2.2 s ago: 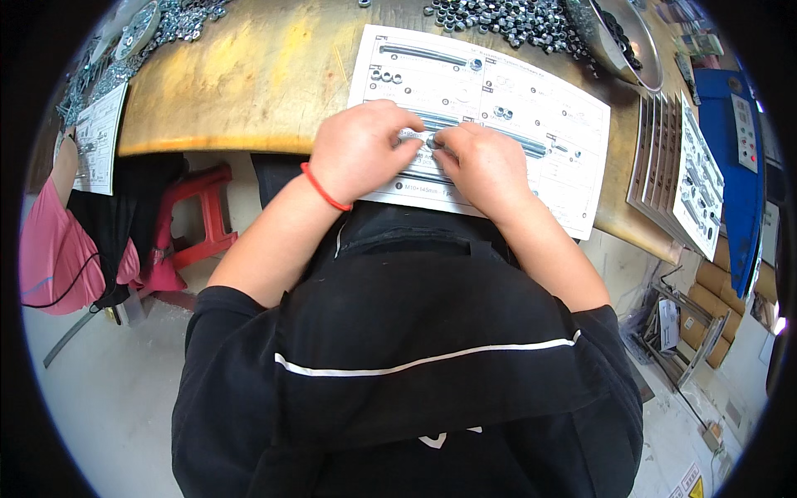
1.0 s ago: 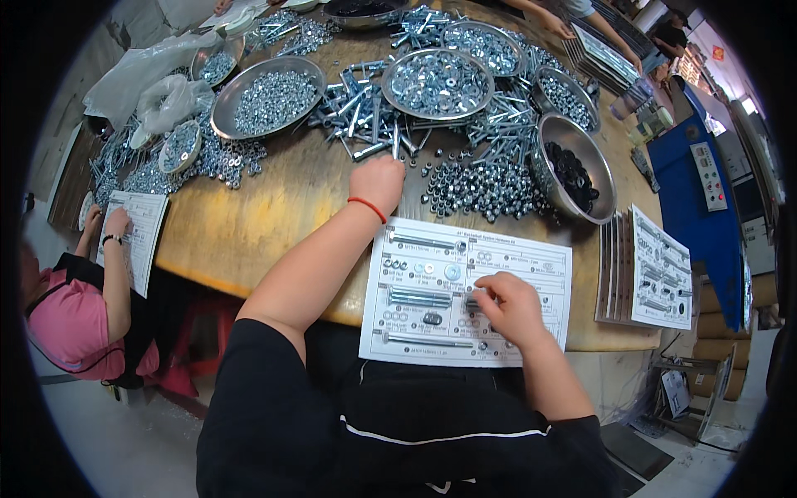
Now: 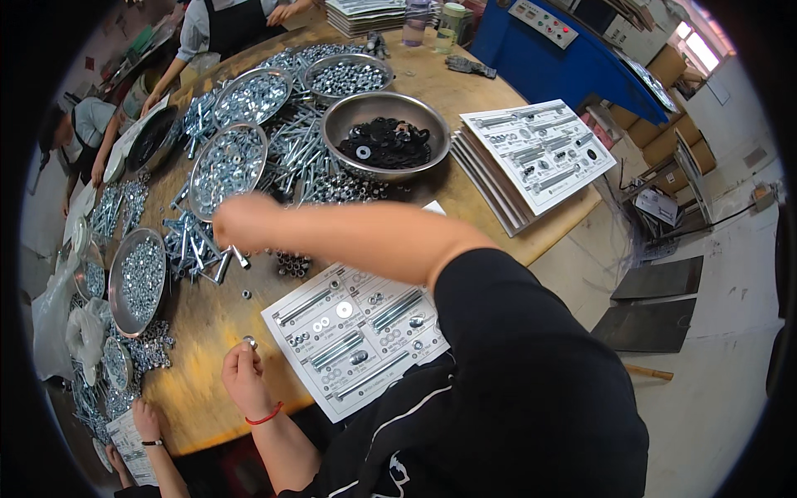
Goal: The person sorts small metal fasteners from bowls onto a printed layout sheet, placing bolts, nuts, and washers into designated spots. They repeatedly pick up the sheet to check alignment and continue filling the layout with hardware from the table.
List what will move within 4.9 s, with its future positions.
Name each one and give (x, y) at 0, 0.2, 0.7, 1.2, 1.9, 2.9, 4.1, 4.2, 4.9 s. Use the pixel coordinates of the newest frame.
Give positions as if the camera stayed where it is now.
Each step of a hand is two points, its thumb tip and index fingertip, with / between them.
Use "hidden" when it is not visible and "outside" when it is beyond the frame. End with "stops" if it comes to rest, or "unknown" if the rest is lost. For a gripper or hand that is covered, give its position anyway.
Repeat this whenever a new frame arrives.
printed layout sheet: (359, 326) (359, 326) (359, 326) (359, 326) (359, 326) (381, 311) (380, 311) (396, 317) (395, 321)
bunch of silver arc washers: (250, 342) (287, 335) (389, 314) (430, 316) (471, 266) (476, 257) hidden hidden hidden
left hand: (244, 344)/(251, 346) (278, 334)/(285, 333) (383, 319)/(388, 321) (425, 319)/(425, 324) (390, 339)/(387, 335) (238, 373)/(232, 378) (296, 338)/(277, 325) (317, 347)/(294, 333) (340, 255)/(327, 246)
right hand: (231, 245)/(232, 250) (292, 318)/(291, 317) (404, 322)/(400, 312) (441, 322)/(436, 311) (472, 274)/(470, 261) (474, 263)/(476, 251) (477, 242)/(473, 224) (489, 247)/(486, 229) (348, 244)/(350, 232)

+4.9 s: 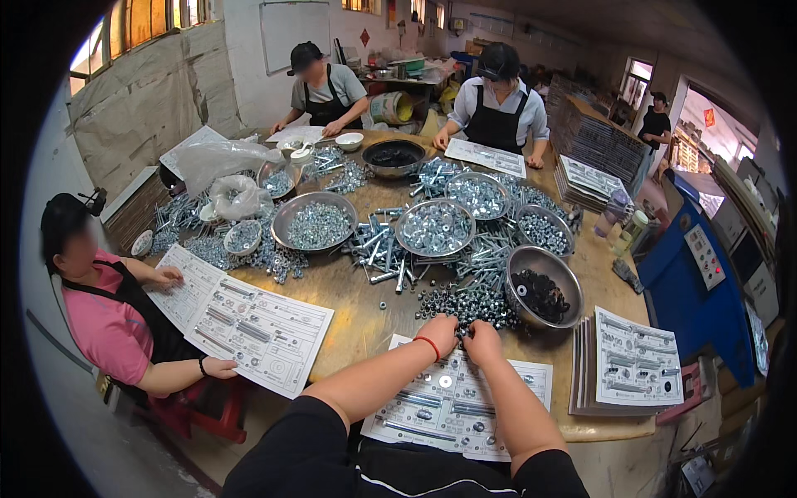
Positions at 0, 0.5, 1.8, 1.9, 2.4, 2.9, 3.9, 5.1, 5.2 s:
handful of cap nuts: hidden (449, 335) (435, 324) (437, 329) (455, 332) (401, 393) (389, 410) hidden hidden
handful of cap nuts: hidden (482, 340) (497, 342) (491, 340) (479, 339) (455, 414) stops
left hand: (455, 340)/(452, 328) (450, 344)/(445, 336) (438, 331)/(434, 325) (437, 337)/(435, 331) (450, 337)/(452, 334) (403, 395)/(406, 388) (458, 330)/(457, 323) (468, 282)/(457, 276) (468, 281)/(456, 275)
right hand: (465, 338)/(472, 332) (481, 346)/(483, 339) (493, 345)/(496, 339) (487, 346)/(489, 336) (477, 340)/(477, 335) (459, 414)/(456, 409) (465, 340)/(466, 335) (535, 409)/(538, 404) (534, 409)/(537, 404)

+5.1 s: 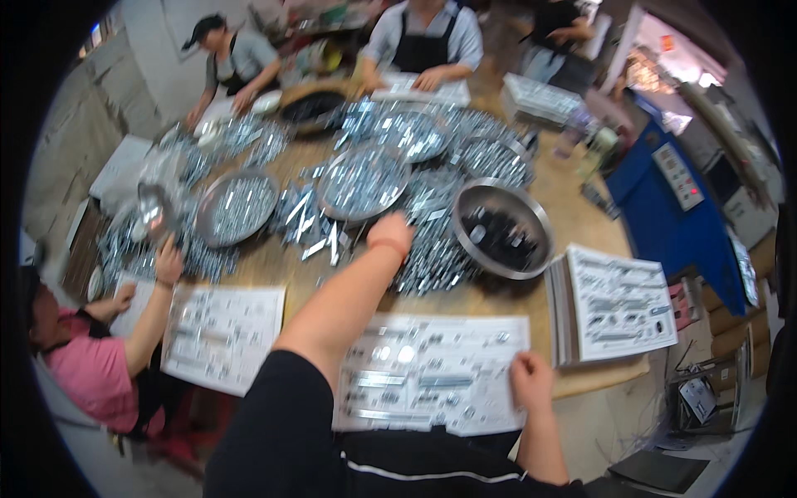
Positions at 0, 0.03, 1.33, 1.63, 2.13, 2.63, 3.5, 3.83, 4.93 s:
pair of long thin bolts: hidden hidden (502, 321) (462, 310) (454, 321) (453, 323) (471, 325) stops
left hand: (415, 230)/(402, 226) (414, 229)/(401, 224) (477, 335)/(466, 330) (446, 322)/(440, 315) (426, 318)/(424, 317) (426, 321)/(425, 320) (414, 217)/(413, 217) (408, 213)/(405, 216) (457, 341)/(457, 333)
right hand: (514, 363)/(517, 357) (513, 364)/(516, 358) (517, 305)/(498, 303) (534, 302)/(523, 293) (488, 321)/(483, 316) (484, 322)/(479, 319) (504, 358)/(506, 349) (511, 361)/(514, 353) (514, 352)/(512, 346)

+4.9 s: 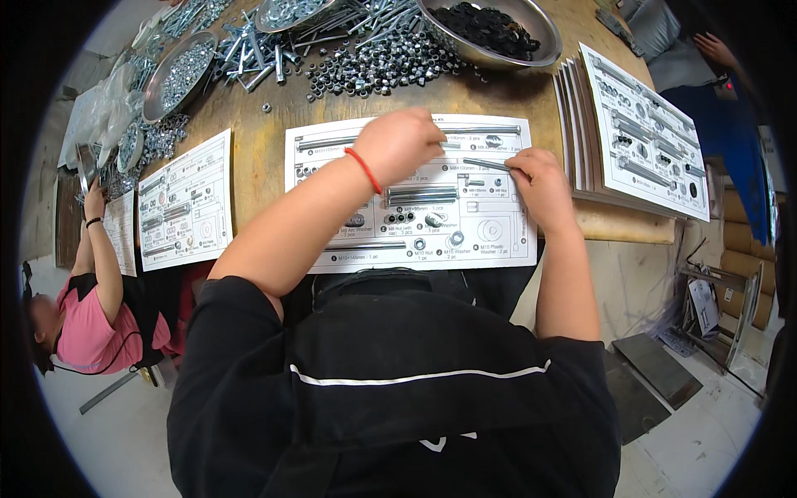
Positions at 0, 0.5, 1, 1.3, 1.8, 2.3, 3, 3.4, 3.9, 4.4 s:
long thin bolt: (483, 163) (467, 159) (453, 161) stops
short thick bolt: hidden hidden (248, 80) (279, 83) (379, 168) (491, 209) stops
black plastic washer: hidden hidden hidden hidden hidden hidden hidden hidden (514, 140) (497, 235)
left hand: (435, 148)/(436, 140) (427, 161)/(426, 160) (382, 122)/(378, 117) (287, 74)/(275, 82) (357, 188)/(363, 198) (296, 175)/(300, 170) (287, 178)/(288, 179) (291, 181)/(294, 183) (281, 179)/(283, 182) (342, 191)/(341, 186)
right hand: (515, 170)/(512, 163) (510, 165)/(506, 160) (520, 173)/(522, 164) (517, 180)/(519, 171) (453, 193)/(452, 165) (515, 217)/(514, 202) (510, 33)/(508, 32) (503, 45)/(504, 40) (511, 140)/(514, 125) (495, 232)/(499, 221)

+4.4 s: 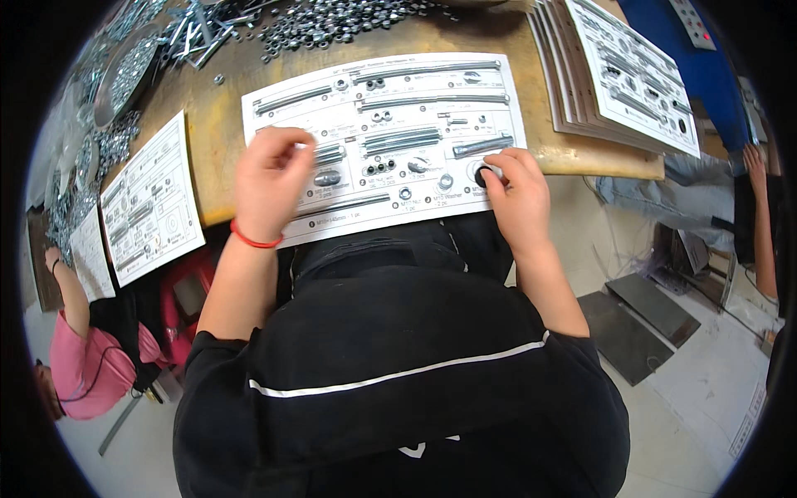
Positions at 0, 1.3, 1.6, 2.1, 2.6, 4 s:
printed layout sheet: (384, 143) (384, 143) (381, 141) (373, 142) (415, 86) (629, 75)
left hand: (309, 148)/(307, 142) (258, 167)/(236, 152) (260, 175)/(247, 157) (240, 167)/(254, 149) (189, 113)/(215, 82) (573, 36)/(566, 32)
right hand: (484, 173)/(487, 161) (516, 157)/(523, 133) (521, 160)/(529, 136) (535, 154)/(542, 132) (624, 132)/(632, 108) (690, 117)/(687, 105)

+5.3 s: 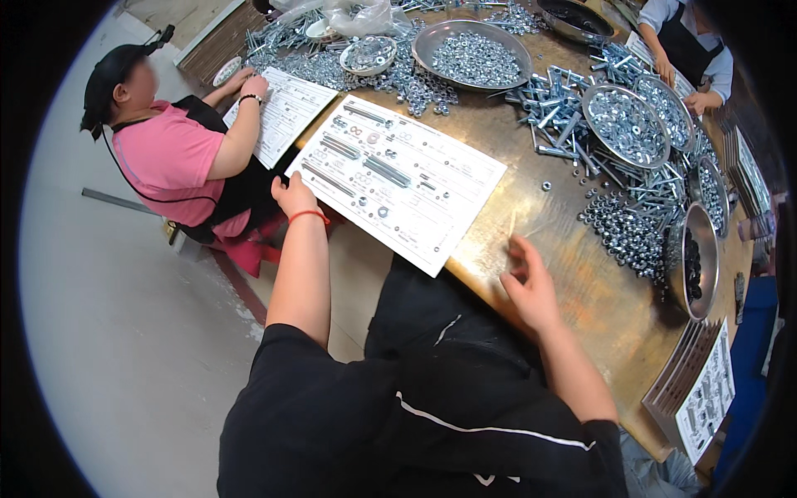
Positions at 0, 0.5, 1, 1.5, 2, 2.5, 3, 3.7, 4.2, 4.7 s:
printed layout sheet: (396, 178) (394, 187) (451, 226) (511, 263) (513, 270) stops
short thick bolt: (557, 152) (557, 152) (557, 152) (557, 152) (496, 101) (563, 215) (569, 333) stops
black plastic washer: hidden hidden hidden hidden hidden hidden hidden hidden (671, 218) (590, 333)
left hand: (287, 175)/(274, 177) (285, 171)/(291, 165) (336, 196)/(335, 195) (407, 214)/(393, 209) (488, 111)/(484, 108) (530, 216)/(525, 226) (446, 175)/(445, 172) (414, 175)/(412, 177) (417, 178)/(415, 180) (416, 169)/(415, 172)
right hand: (498, 278)/(508, 240) (459, 271)/(477, 232) (515, 318)/(542, 294) (604, 358)/(622, 351) (616, 356)/(614, 356) (595, 299)/(616, 270) (572, 349)/(581, 337) (678, 226)/(687, 214) (668, 226)/(674, 216) (585, 337)/(602, 326)

